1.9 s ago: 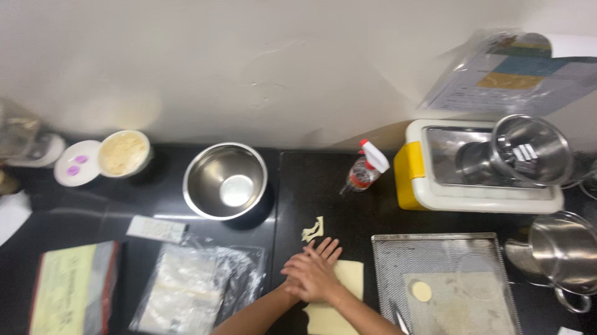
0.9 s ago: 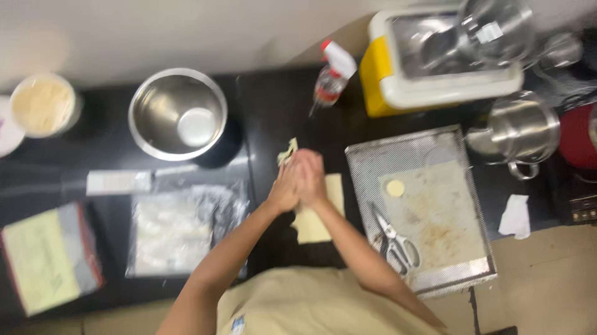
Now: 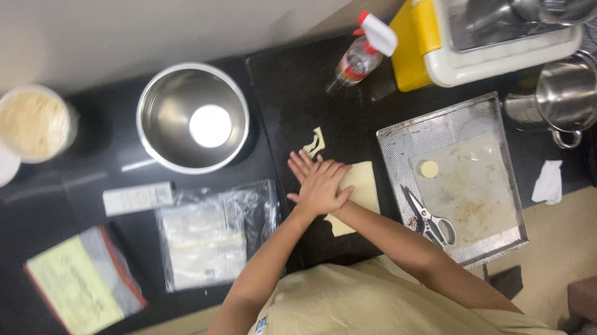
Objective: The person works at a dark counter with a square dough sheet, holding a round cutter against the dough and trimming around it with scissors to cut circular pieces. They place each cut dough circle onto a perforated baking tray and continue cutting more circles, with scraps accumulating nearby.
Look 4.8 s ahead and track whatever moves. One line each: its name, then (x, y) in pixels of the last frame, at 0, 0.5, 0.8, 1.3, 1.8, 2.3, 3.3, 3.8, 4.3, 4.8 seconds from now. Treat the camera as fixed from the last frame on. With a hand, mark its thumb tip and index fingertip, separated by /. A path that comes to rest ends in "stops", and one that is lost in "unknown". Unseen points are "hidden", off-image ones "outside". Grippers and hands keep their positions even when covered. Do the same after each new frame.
left hand: (353, 188)/(347, 166) (343, 193)/(341, 172) (321, 189)/(316, 173) (334, 208)/(338, 186) (286, 173)/(285, 161) (288, 176)/(285, 161) (287, 177)/(283, 162) (289, 178)/(286, 161) stops
right hand: (290, 196)/(290, 159) (286, 204)/(289, 166) (296, 207)/(293, 174) (296, 207)/(288, 186) (297, 215)/(287, 192) (296, 209)/(291, 185) (298, 210)/(303, 199) (298, 207)/(303, 195) (303, 218)/(302, 206) (298, 219)/(302, 207)

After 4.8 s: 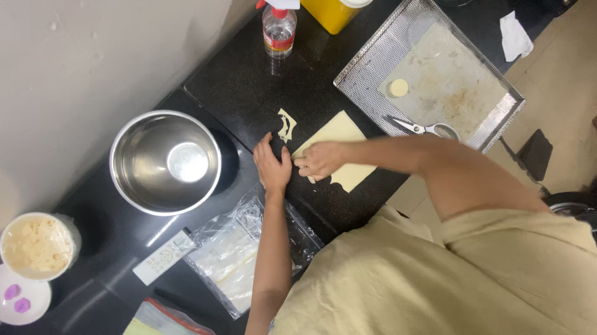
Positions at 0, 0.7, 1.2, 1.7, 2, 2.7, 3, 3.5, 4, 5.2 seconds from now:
round metal cutter: (302, 160) (302, 160) (307, 155) (315, 159) (316, 158) (314, 160) (312, 158) (312, 153) (309, 151) (305, 153)
left hand: (285, 148)/(270, 133) (285, 150)/(268, 134) (283, 146)/(271, 130) (289, 144)/(271, 125) (291, 144)/(272, 124) (290, 146)/(270, 126) (290, 143)/(269, 123) (288, 140)/(266, 119) (285, 141)/(267, 117) (285, 144)/(266, 122)
right hand: (312, 179)/(310, 168) (305, 173)/(304, 159) (318, 178)/(305, 159) (309, 168)/(316, 152) (320, 169)/(314, 154) (306, 169)/(314, 154) (311, 168)/(311, 150) (308, 160)/(313, 149) (303, 156)/(307, 142) (307, 162)/(303, 149)

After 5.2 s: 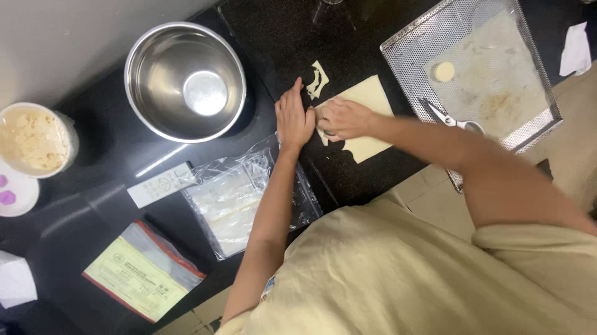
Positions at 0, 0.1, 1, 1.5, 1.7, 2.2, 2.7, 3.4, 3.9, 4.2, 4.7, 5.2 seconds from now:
round metal cutter: (327, 125) (326, 124) (324, 125) (323, 123) (321, 120) (319, 122) (319, 119) (316, 120) (316, 118) stops
large steel mixing bowl: (185, 82) (185, 82) (185, 82) (185, 82) (185, 82) (185, 82) (185, 82) (185, 82) (185, 82) (183, 84) (229, 56) (261, 39)
left hand: (311, 110)/(297, 80) (311, 109)/(298, 79) (299, 106)/(300, 92) (299, 114)/(291, 91) (299, 118)/(292, 92) (296, 122)/(290, 95) (297, 123)/(291, 96) (294, 120)/(287, 93) (279, 115)/(269, 95) (194, 131)/(174, 140) (225, 102)/(197, 88) (260, 87)/(242, 83)
right hand: (327, 135)/(327, 120) (321, 129)/(329, 119) (318, 143)/(323, 113) (321, 121)/(326, 114) (324, 134)/(323, 126) (316, 133)/(316, 125) (315, 126)/(318, 115) (320, 133)/(319, 125) (319, 133)/(316, 123) (312, 127)/(316, 120) (311, 125)/(312, 114) (312, 129)/(311, 118)

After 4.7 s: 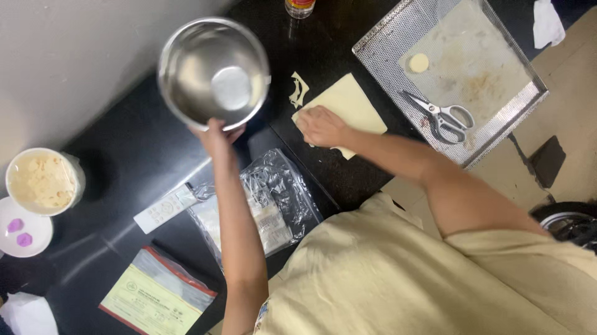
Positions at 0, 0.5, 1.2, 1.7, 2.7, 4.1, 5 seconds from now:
large steel mixing bowl: (214, 74) (241, 54) (249, 58) stops
ragged dough scraps: (298, 89) (298, 89) (305, 80) (309, 73) (256, 79) (254, 67) (254, 67)
perforated metal baking tray: (450, 70) (450, 70) (450, 70) (450, 70) (432, 63) (432, 50) (432, 50)
left hand: (218, 120)/(191, 112) (250, 101)/(232, 101) (299, 81)/(293, 72) (307, 85)/(301, 81) (258, 80)/(254, 74) (295, 137)/(294, 134) (304, 125)/(303, 129)
right hand: (305, 132)/(304, 121) (307, 135)/(304, 125) (298, 130)/(299, 123) outside outside (307, 124)/(301, 107) (303, 124)/(305, 107)

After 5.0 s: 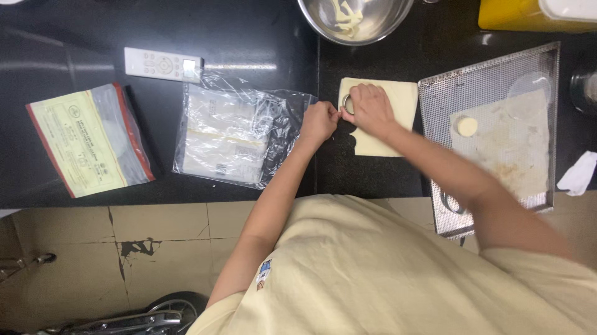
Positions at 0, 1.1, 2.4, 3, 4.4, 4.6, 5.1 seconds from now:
round metal cutter: (353, 104) (399, 100) (384, 99) (403, 85) (368, 147) stops
left hand: (339, 113)/(335, 115) (354, 101)/(341, 94) (336, 101)/(328, 95) (353, 106)/(348, 98) (331, 117)/(325, 97) (326, 121)/(322, 101) (249, 140)/(240, 132)
right hand: (339, 112)/(353, 99) (407, 83)/(395, 89) (371, 109)/(382, 83) (385, 85)/(407, 62) (372, 158)/(386, 135) (446, 131)/(473, 121) (456, 113)/(471, 103)

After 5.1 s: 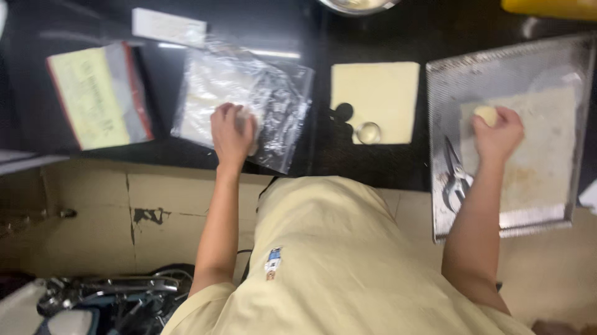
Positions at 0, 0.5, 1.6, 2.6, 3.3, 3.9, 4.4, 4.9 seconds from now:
round metal cutter: (368, 133) (368, 133) (368, 133) (368, 133) (368, 133) (368, 133) (384, 128) (395, 121)
round dough piece: (486, 116) (476, 99) (314, 93) hidden hidden hidden hidden hidden
yellow zip bag with red edges: (100, 96) (96, 87) (266, 91) (285, 95) (225, 101) (222, 104) (221, 111) (221, 111)
left hand: (249, 116)/(240, 107) (127, 72)/(126, 75) (301, 106)/(298, 104) (254, 91)/(232, 69) (252, 100)/(236, 70) (285, 104)/(274, 76) (350, 91)/(344, 88) (348, 86)/(353, 90)
right hand: (476, 112)/(495, 103) (484, 88)/(489, 73) (309, 100)/(312, 89) (274, 122)/(264, 99) (360, 95)/(342, 86) (379, 99)/(379, 92) (372, 130)/(384, 111) (454, 182)/(465, 170)

